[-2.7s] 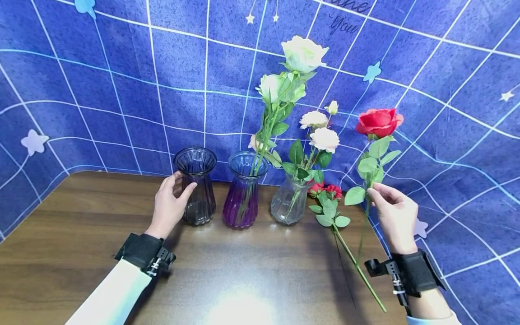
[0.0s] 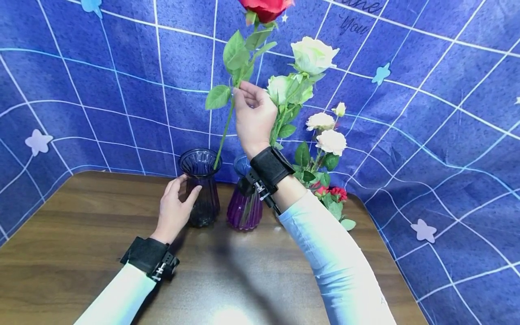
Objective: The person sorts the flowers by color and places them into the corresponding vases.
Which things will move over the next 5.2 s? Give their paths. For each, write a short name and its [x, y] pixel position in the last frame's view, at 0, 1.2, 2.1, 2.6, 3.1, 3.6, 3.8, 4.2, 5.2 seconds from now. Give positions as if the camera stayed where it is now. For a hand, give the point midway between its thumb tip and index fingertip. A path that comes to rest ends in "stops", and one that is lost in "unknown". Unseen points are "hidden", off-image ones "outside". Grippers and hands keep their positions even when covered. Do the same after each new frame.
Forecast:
red rose with pointed leaves: [241, 77] [224, 119] [211, 142] [202, 155] [210, 158] stops
right hand: [232, 86] [217, 127] [202, 151] [206, 156] [216, 149] [233, 148] [251, 147] [287, 149] [353, 209]

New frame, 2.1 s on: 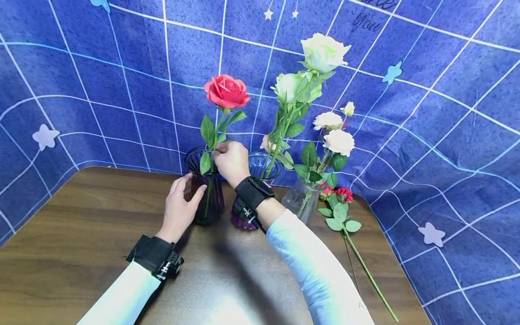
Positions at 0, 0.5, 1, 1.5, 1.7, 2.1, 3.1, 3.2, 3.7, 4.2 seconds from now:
red rose with pointed leaves: [217, 140] [208, 153] [216, 156] stops
right hand: [209, 149] [212, 154] [222, 148] [240, 146] [258, 146] [295, 149] [360, 211] [360, 214] [359, 229] [349, 239]

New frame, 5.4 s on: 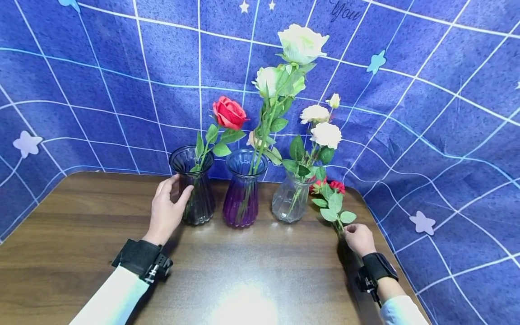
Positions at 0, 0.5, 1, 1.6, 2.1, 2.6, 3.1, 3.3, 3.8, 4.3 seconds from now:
red rose with rounded leaves: [341, 227] [354, 216] [372, 202] [376, 184] [362, 158] [319, 137] [282, 98] [267, 84] [238, 59] [225, 66]
right hand: [339, 232] [352, 225] [365, 210] [363, 194] [345, 173] [308, 152] [271, 111] [257, 97] [228, 76] [216, 79]

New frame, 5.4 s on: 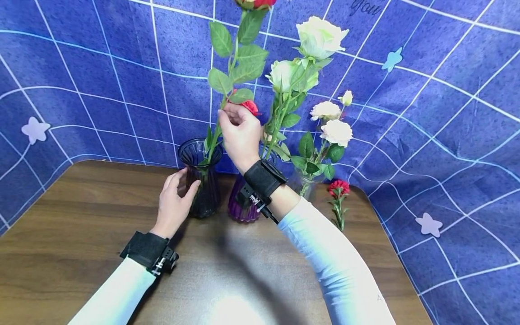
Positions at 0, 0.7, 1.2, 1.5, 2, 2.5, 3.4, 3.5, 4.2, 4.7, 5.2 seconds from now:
red rose with rounded leaves: [226, 97] [215, 129] [213, 136] [212, 139] [217, 134] stops
right hand: [215, 110] [206, 138] [204, 144] [205, 147] [214, 142] [235, 140] [289, 168] [298, 171] [349, 199] [348, 222] [337, 227]

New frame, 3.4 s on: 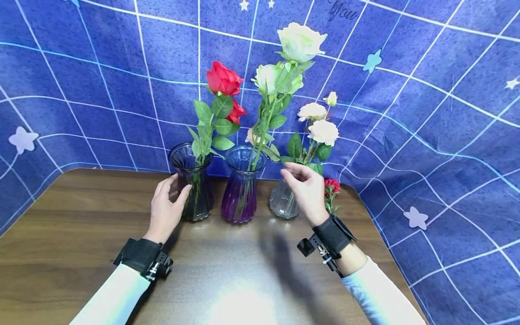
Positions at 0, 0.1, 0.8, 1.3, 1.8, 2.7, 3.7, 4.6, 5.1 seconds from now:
red carnation: [334, 218] [334, 218] [334, 218] [334, 218] [333, 220] [333, 221] [346, 206] [341, 166] [317, 133]
right hand: [277, 167] [286, 170] [338, 196] [338, 220] [329, 225] [327, 230] [339, 214] [328, 178] [303, 151]

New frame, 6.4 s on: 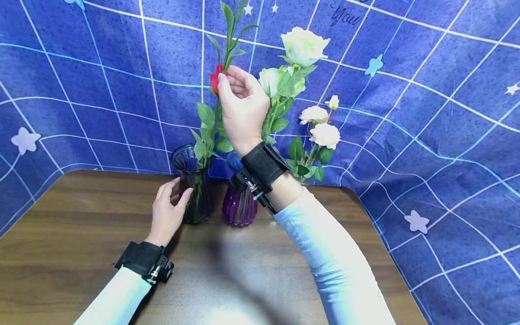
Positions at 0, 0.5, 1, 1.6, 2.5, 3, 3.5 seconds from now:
red carnation: [227, 59] [219, 60] [216, 70] [211, 104] [210, 140] [210, 151] [213, 153]
right hand: [219, 72] [211, 74] [208, 85] [202, 116] [202, 148] [203, 154] [212, 155]

